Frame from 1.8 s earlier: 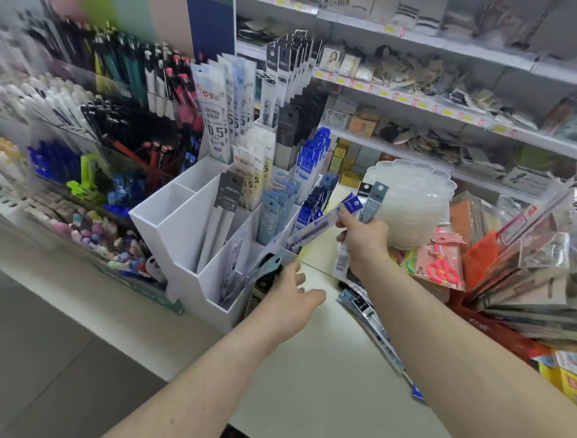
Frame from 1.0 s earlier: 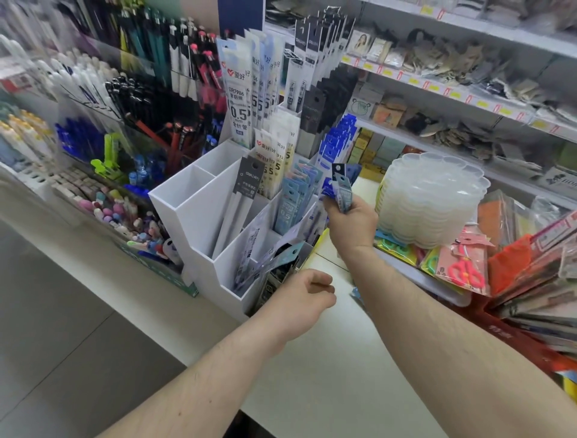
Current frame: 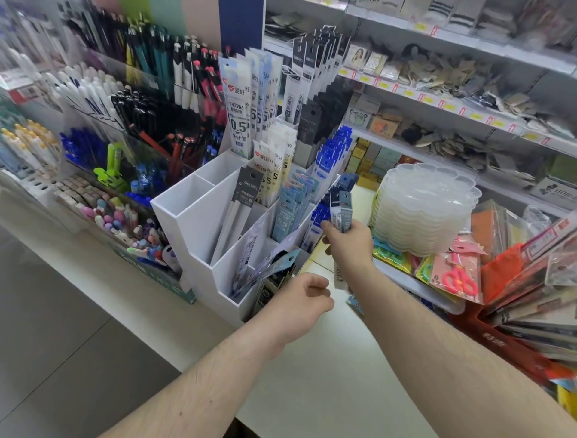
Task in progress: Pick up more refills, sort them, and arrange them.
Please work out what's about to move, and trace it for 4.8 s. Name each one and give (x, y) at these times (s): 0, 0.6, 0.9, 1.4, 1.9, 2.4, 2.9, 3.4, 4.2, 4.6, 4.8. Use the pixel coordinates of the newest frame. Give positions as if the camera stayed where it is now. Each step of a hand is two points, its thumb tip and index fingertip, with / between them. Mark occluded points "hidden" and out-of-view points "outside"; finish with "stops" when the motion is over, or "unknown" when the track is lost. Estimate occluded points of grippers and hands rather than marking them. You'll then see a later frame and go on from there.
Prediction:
black-and-white Deli refill pack: (337, 230) (361, 269) (346, 246) (249, 198) (219, 196) (222, 199) (230, 199) (236, 198) (353, 99) (313, 59) (311, 74)
teal refill pack: (345, 221) (382, 261) (390, 272) (380, 244) (316, 191) (300, 198) (307, 201) (288, 216) hidden hidden hidden
left hand: (330, 297)/(331, 280) (376, 294)/(370, 251) (340, 266)/(352, 239) (243, 200)/(266, 190) (212, 209)/(231, 196) (216, 228)/(234, 196) (226, 228)/(239, 193) (232, 226)/(241, 182) (269, 182)/(272, 151) (261, 168)/(265, 139) (258, 167)/(261, 139)
right hand: (324, 221)/(325, 228) (361, 237)/(347, 236) (394, 237)/(351, 240) (382, 206)/(375, 215) (314, 181)/(324, 200) (301, 189)/(304, 199) (300, 206)/(303, 211) (293, 228)/(285, 223) (361, 100)/(357, 108) (317, 54)/(311, 73) (301, 89)/(298, 104)

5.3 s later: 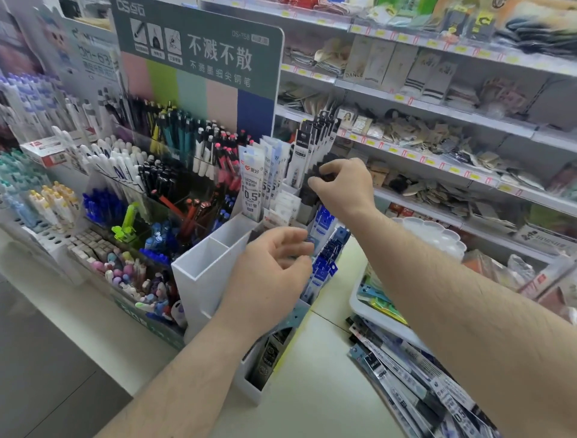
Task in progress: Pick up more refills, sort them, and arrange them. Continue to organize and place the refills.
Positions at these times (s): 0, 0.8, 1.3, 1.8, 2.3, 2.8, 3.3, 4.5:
bundle of assorted refill packs: (401, 379) (406, 396) (370, 386) (414, 353) (375, 344) (361, 365) (367, 359) (365, 350)
left hand: (306, 257)/(313, 235) (363, 377)/(373, 359) (325, 405)/(329, 386) (368, 385)/(359, 357) (394, 374)/(365, 327) (377, 380)/(355, 320) (377, 373)/(359, 316) (382, 371)/(397, 351)
right hand: (312, 175)/(316, 173) (374, 405)/(404, 356) (379, 406)/(376, 382) (392, 359)/(401, 337) (353, 358)/(350, 344) (332, 390)/(352, 358) (330, 385)/(338, 356) (338, 419)/(354, 380)

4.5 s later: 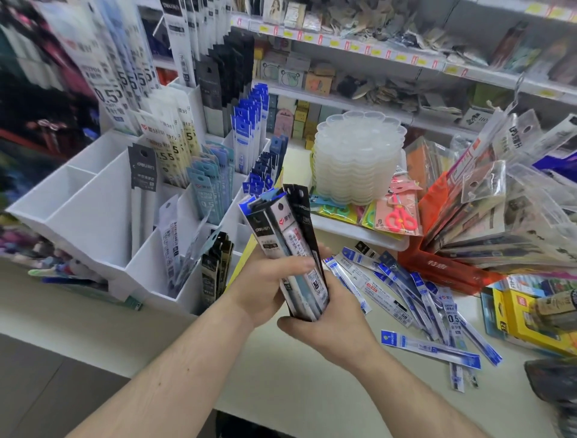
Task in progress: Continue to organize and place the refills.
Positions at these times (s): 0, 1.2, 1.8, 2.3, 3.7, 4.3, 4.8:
bundle of assorted refill packs: (288, 253) (258, 237) (246, 245) (245, 245) (240, 222) (242, 221) (256, 231)
periwinkle 0.5 refill pack: hidden (297, 220) (324, 203) (331, 204) (356, 175) (347, 188) (346, 200)
bunch of black refill packs: (305, 230) (273, 213) (282, 234) (288, 233) (307, 204) (302, 214) (311, 224)
teal 0.5 refill pack: hidden hidden hidden hidden hidden (274, 186) (282, 196)
pink refill pack: (298, 248) (259, 231) (254, 241) (256, 239) (256, 210) (253, 213) (264, 223)
black-and-white Deli refill pack: (275, 257) (234, 239) (226, 248) (224, 248) (227, 227) (226, 223) (235, 237)
left hand: (315, 269)/(326, 246) (283, 251)/(304, 214) (276, 257)/(291, 210) (275, 257)/(281, 219) (272, 234)/(260, 195) (276, 230)/(267, 197) (291, 237)/(294, 204)
right hand: (282, 324)/(296, 285) (295, 212)/(287, 214) (264, 219)/(271, 220) (281, 210)/(278, 206) (304, 188)/(297, 193) (297, 202)/(297, 208) (304, 205)/(306, 216)

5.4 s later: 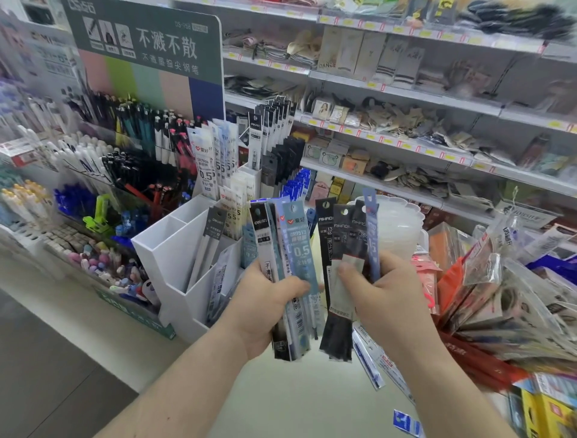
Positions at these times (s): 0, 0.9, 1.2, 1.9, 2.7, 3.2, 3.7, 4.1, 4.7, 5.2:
bundle of assorted refill packs: (286, 278) (264, 277) (271, 281) (267, 283) (210, 223) (185, 198) (185, 188) (178, 184) stops
periwinkle 0.5 refill pack: (373, 257) (356, 268) (339, 272) (345, 273) (356, 200) (308, 151) (280, 154) (277, 177) (282, 163) (291, 178)
bunch of black refill packs: (343, 280) (330, 281) (316, 289) (312, 294) (316, 205) (285, 149) (270, 151) (273, 156) stops
teal 0.5 refill pack: (301, 266) (283, 260) (297, 264) hidden hidden hidden hidden hidden hidden hidden
pink refill pack: hidden hidden hidden (275, 278) (219, 213) (193, 192) (194, 180) (187, 178) (190, 183) (184, 183)
black-and-white Deli refill pack: (270, 280) (254, 282) (264, 287) (254, 285) (192, 224) (167, 199) (170, 188) (165, 184) (167, 189) (162, 188)
left hand: (311, 289)/(305, 262) (298, 284)/(290, 266) (305, 290)/(300, 260) (300, 289)/(299, 266) (249, 231)/(241, 219) (217, 201)/(214, 190) (215, 192)/(213, 179) (212, 193)/(207, 179) (210, 193)/(208, 182) (208, 190)/(205, 178)
right hand: (338, 261)/(337, 270) (329, 266)/(336, 292) (308, 279)/(305, 290) (306, 277)/(307, 281) (318, 193)/(324, 198) (282, 157)/(287, 156) (268, 162)/(270, 175) (274, 191)/(276, 190) (263, 165)/(283, 183) (289, 163)/(278, 169)

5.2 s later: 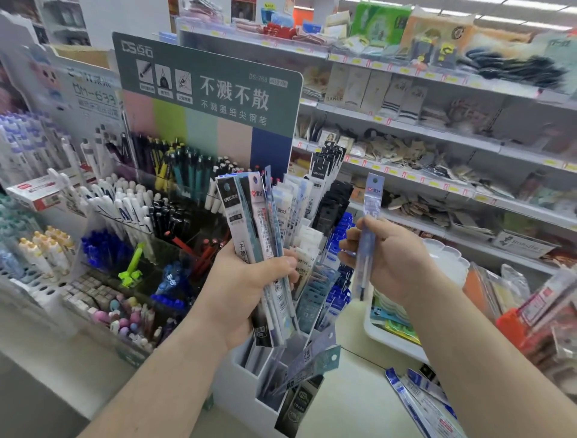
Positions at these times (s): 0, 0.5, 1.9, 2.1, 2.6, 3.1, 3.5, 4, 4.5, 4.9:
bundle of assorted refill packs: (260, 257) (258, 258) (257, 257) (261, 258) (307, 286) (306, 288) (301, 283) (288, 279) (283, 271) (293, 269)
periwinkle 0.5 refill pack: (366, 237) (355, 238) (310, 300) (307, 307) hidden hidden hidden hidden hidden hidden
teal 0.5 refill pack: hidden hidden hidden hidden (334, 284) (354, 277) (345, 254) (319, 263) (337, 253) (327, 259)
periwinkle 0.5 refill pack: hidden hidden hidden hidden hidden (322, 269) (324, 263) (332, 256) (316, 258) (320, 259)
pink refill pack: (269, 251) (266, 252) (266, 254) (272, 256) (308, 279) (309, 283) (307, 275) (300, 269) (297, 264) (306, 262)
black-and-white Deli refill pack: (244, 257) (242, 259) (243, 260) (248, 258) (286, 286) (286, 287) (285, 282) (275, 279) (273, 271) (281, 270)
left hand: (299, 262)/(290, 245) (289, 261)/(288, 245) (289, 265)/(289, 245) (293, 266)/(294, 250) (347, 303)/(349, 283) (336, 299)/(344, 271) (334, 292)/(330, 265) (326, 286)/(316, 254) (324, 280)/(315, 247) (330, 281)/(323, 250)
right hand: (361, 220)/(354, 228) (366, 219)/(353, 226) (304, 316)/(302, 322) (310, 321)/(309, 316) (334, 296)/(343, 299) (340, 298)/(346, 295) (349, 266)/(326, 253) (320, 289)/(330, 271) (336, 287)/(333, 257) (320, 299)/(318, 274)

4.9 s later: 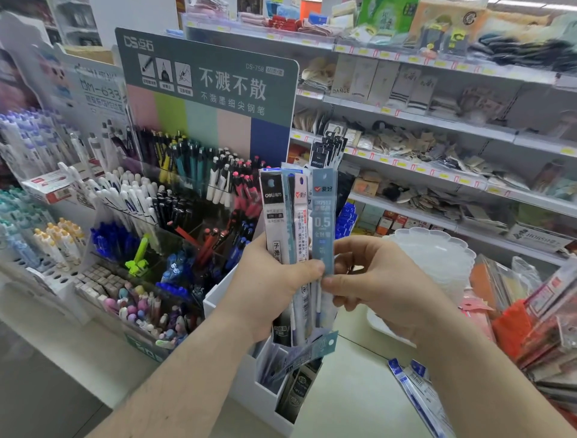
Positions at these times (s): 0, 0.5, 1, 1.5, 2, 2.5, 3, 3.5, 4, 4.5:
bundle of assorted refill packs: (288, 255) (254, 234) (255, 239) (260, 239) (293, 262) (299, 272) (298, 275) (295, 262) (257, 227) (259, 232)
teal 0.5 refill pack: (323, 246) (393, 241) (327, 286) (312, 288) hidden hidden hidden hidden hidden hidden
periwinkle 0.5 refill pack: (316, 246) (387, 242) (322, 282) hidden hidden hidden hidden hidden hidden hidden
pink refill pack: (302, 248) (266, 231) (269, 234) (273, 235) (307, 249) (342, 238) (359, 236) (378, 208) (370, 140) (317, 153)
black-and-white Deli refill pack: (277, 256) (243, 235) (245, 240) (248, 241) (283, 267) (297, 270) (314, 254) (346, 255) (356, 160) (324, 168)
left hand: (325, 266)/(319, 237) (285, 242)/(282, 225) (287, 246)/(284, 231) (292, 248)/(289, 233) (324, 250)/(326, 249) (322, 276)/(333, 255) (338, 284)/(334, 263) (323, 271)/(321, 249) (286, 229)/(280, 215) (286, 234)/(283, 219)
right hand: (316, 285)/(314, 260) (384, 244)/(383, 240) (322, 299)/(317, 290) (303, 334)/(311, 326) (293, 291)/(314, 264) (321, 275)/(319, 262) (321, 275)/(326, 272) (331, 242)/(337, 249) (347, 167)/(350, 169) (320, 176)/(330, 186)

